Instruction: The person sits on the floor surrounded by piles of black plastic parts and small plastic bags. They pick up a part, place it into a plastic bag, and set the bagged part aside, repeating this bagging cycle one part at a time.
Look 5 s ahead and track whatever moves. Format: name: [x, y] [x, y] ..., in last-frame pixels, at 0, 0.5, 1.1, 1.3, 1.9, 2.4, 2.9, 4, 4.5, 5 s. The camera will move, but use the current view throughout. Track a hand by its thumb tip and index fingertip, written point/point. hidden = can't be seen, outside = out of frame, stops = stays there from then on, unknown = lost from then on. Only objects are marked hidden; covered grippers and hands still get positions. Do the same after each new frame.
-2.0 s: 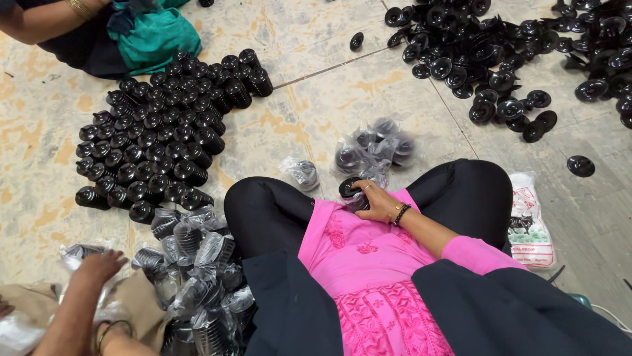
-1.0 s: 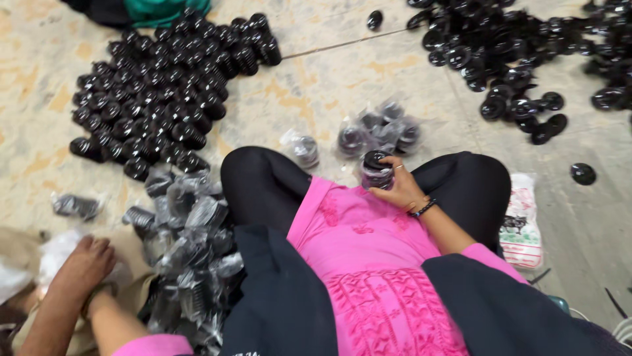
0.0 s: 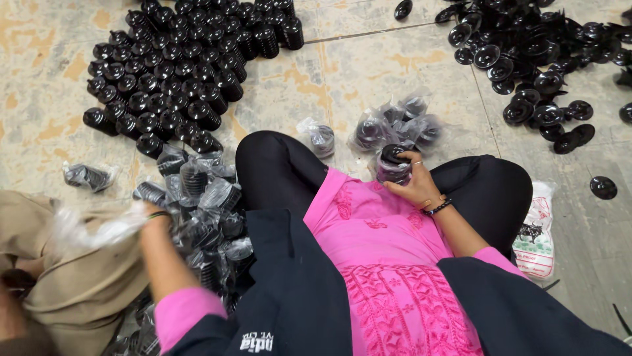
bagged stack of black plastic parts: [394, 164] [366, 160] [372, 217] [374, 217] [369, 208] [354, 197] [370, 207] [374, 206] [365, 198] [387, 195]
left hand: [164, 192]/[155, 197] [348, 160]/[351, 159] [357, 205]/[355, 202] [361, 209]/[364, 204] [347, 206]/[346, 199] [353, 198]/[341, 175] [351, 202]/[354, 190] [364, 201]/[360, 192] [347, 202]/[349, 197] [363, 214]/[359, 209]
right hand: [386, 184]/[400, 153] [363, 186]/[372, 150] [372, 216]/[374, 187] [370, 215]/[369, 202] [389, 214]/[389, 207] [362, 227]/[351, 216] [400, 221]/[399, 213] [389, 219]/[391, 211] [403, 200]/[402, 195] [410, 194]/[410, 189]

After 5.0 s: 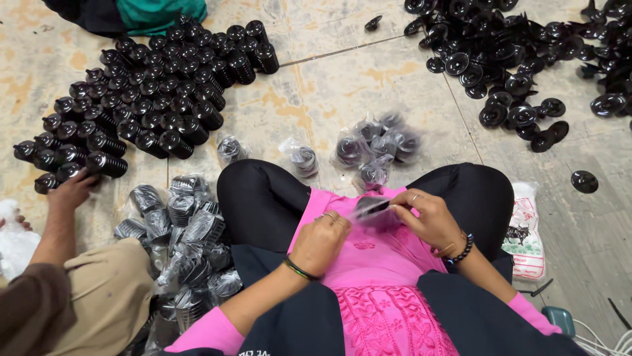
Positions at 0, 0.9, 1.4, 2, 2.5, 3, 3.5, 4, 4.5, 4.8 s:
bagged stack of black plastic parts: [372, 212] [361, 211] [365, 217] [355, 200] [375, 239] [362, 230] [360, 215] [361, 215] [360, 229] [353, 225]
left hand: [350, 233]/[346, 228] [344, 227]/[336, 221] [355, 225]/[353, 217] [356, 197]/[363, 211] [373, 247]/[361, 244] [361, 233]/[350, 232] [353, 209]/[344, 215] [366, 227]/[352, 225] [355, 224]/[344, 223] [351, 220]/[344, 223]
right hand: [394, 208]/[394, 204] [401, 220]/[403, 215] [398, 214]/[401, 209] [375, 245]/[366, 237] [380, 212]/[385, 205] [367, 230]/[362, 224] [371, 219]/[374, 212] [370, 217]/[374, 213] [362, 233]/[354, 207] [355, 224]/[355, 218]

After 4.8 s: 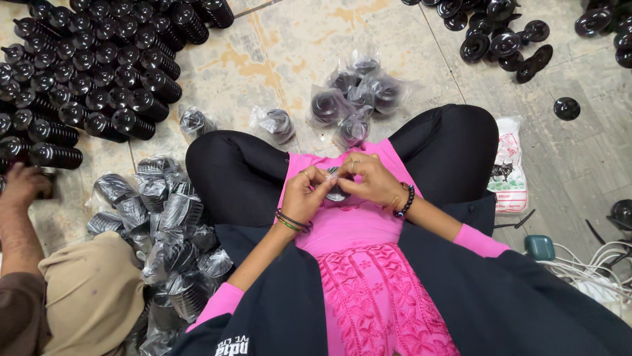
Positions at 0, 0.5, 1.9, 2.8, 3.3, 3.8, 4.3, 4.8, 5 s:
bagged stack of black plastic parts: [336, 185] [338, 183] [349, 189] [337, 185] [328, 173] [333, 187] [336, 175] [334, 173] [329, 166]
left hand: [333, 180]/[326, 184] [331, 183]/[324, 186] [344, 188]/[336, 193] [335, 181]/[329, 187] [332, 184]/[329, 187] [333, 189]/[327, 189] [335, 176]/[333, 180] [330, 172]/[322, 175] [327, 170]/[322, 174]
right hand: [337, 183]/[336, 177] [337, 188]/[339, 180] [353, 184]/[351, 179] [338, 186]/[338, 178] [341, 180]/[340, 177] [341, 192]/[339, 189] [343, 175]/[347, 171] [339, 169]/[336, 155] [340, 176]/[337, 162]

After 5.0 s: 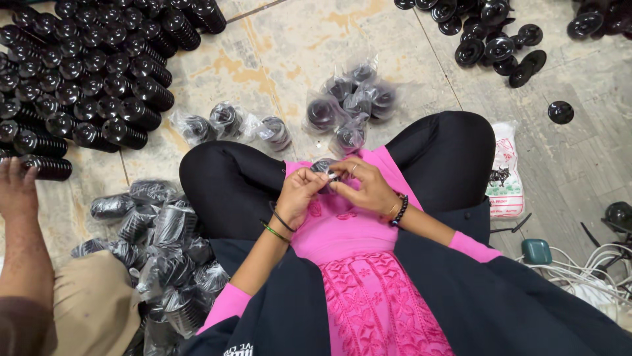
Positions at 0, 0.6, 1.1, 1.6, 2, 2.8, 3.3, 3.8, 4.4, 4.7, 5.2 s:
bagged stack of black plastic parts: [326, 174] [325, 167] [328, 190] [322, 190] [326, 189] [327, 191] [321, 177] [256, 226] [178, 286] stops
bagged stack of black plastic parts: [321, 113] [321, 113] [321, 113] [321, 113] [321, 113] [321, 113] [321, 113] [321, 113] [324, 118] [329, 120] [308, 141]
left hand: [323, 177]/[319, 181] [324, 168]/[326, 170] [332, 183]/[333, 179] [327, 189]/[326, 181] [325, 186]/[323, 182] [321, 181]/[327, 180] [312, 188]/[309, 186] [227, 234]/[209, 214] [307, 107]/[311, 116] [315, 112]/[316, 121] [285, 117]/[308, 116]
right hand: [336, 185]/[333, 170] [330, 190]/[334, 186] [340, 177]/[335, 178] [332, 188]/[326, 181] [331, 186]/[335, 183] [331, 181]/[333, 176] [333, 179]/[339, 177] [325, 170]/[323, 168] [334, 116]/[328, 120] [338, 117]/[335, 117] [335, 125]/[333, 128]

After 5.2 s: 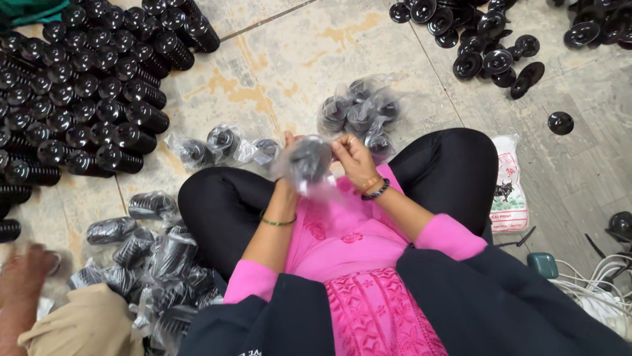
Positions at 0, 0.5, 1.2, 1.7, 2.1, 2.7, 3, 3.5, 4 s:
bagged stack of black plastic parts: [309, 161] [319, 241] [313, 204] [323, 218] [313, 219] [326, 204] [342, 222] [318, 205] [323, 216]
left hand: [283, 135]/[307, 132] [317, 206]/[329, 206] [291, 205]/[292, 197] [312, 204]/[303, 191] [296, 181]/[308, 189] [333, 203]/[322, 207] [330, 210]/[327, 213] [323, 212]/[318, 213] [319, 206]/[313, 207]
right hand: [335, 141]/[333, 144] [347, 187]/[337, 185] [350, 209]/[351, 203] [351, 193]/[353, 188] [352, 213]/[344, 208] [337, 202]/[334, 188] [334, 225]/[322, 203] [331, 209]/[329, 205] [330, 219]/[329, 212]

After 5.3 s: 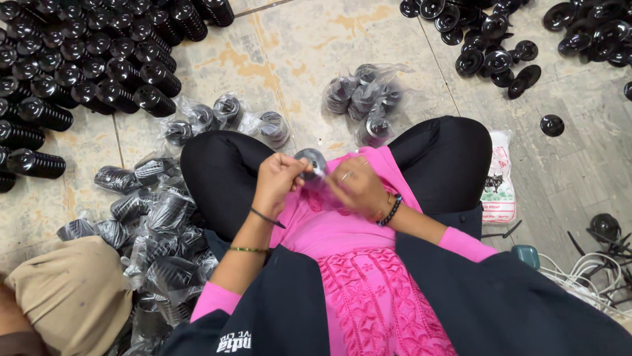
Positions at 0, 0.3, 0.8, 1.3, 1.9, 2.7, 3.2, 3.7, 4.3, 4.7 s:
bagged stack of black plastic parts: [311, 165] [333, 191] [331, 182] [327, 190] [328, 180] [250, 226] [193, 259] [193, 259] hidden hidden
bagged stack of black plastic parts: [375, 130] [375, 130] [375, 130] [375, 130] [375, 130] [377, 133] [343, 154] [335, 163] [339, 183] [339, 183]
left hand: [307, 160]/[301, 167] [329, 174]/[323, 175] [323, 175]/[318, 176] [323, 174]/[317, 175] [312, 167]/[304, 169] [208, 242]/[199, 229] [345, 134]/[348, 142] [328, 145]/[333, 139] [331, 189]/[326, 187] [309, 185]/[304, 178]
right hand: [329, 181]/[335, 181] [335, 171]/[334, 169] [331, 177]/[326, 172] [328, 184]/[329, 179] [326, 175]/[327, 168] [377, 117]/[399, 126] [343, 127]/[350, 140] [348, 145]/[342, 144] [349, 191]/[352, 186] [371, 181]/[372, 174]

